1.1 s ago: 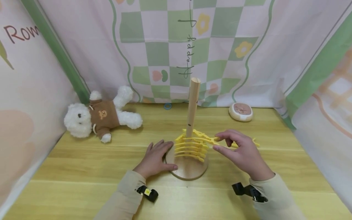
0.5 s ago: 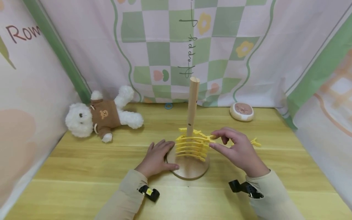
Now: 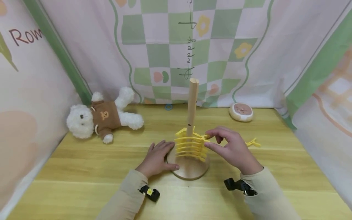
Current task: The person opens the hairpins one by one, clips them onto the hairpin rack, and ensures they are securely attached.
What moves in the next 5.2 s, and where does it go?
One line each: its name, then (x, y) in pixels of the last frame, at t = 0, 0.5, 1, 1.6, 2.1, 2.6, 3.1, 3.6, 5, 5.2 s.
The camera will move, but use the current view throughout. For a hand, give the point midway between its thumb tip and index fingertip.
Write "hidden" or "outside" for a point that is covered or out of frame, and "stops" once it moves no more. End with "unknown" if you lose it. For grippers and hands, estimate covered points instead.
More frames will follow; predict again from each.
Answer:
yellow plastic hair clip: (249, 144) (249, 144) (249, 144) (249, 144) (245, 144) (254, 134) (252, 133) (250, 130) (217, 128) (213, 129)
right hand: (213, 140) (213, 138) (232, 131) (251, 131) (261, 143) (262, 138) (266, 140) (266, 135) (238, 136) (233, 137)

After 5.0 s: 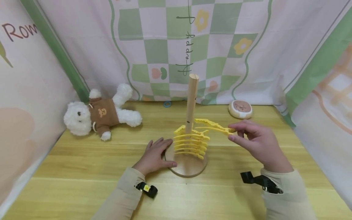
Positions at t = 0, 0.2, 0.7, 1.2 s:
yellow plastic hair clip: (214, 126) (210, 127) (206, 128) hidden
right hand: (236, 133) (231, 135) (226, 135) unknown

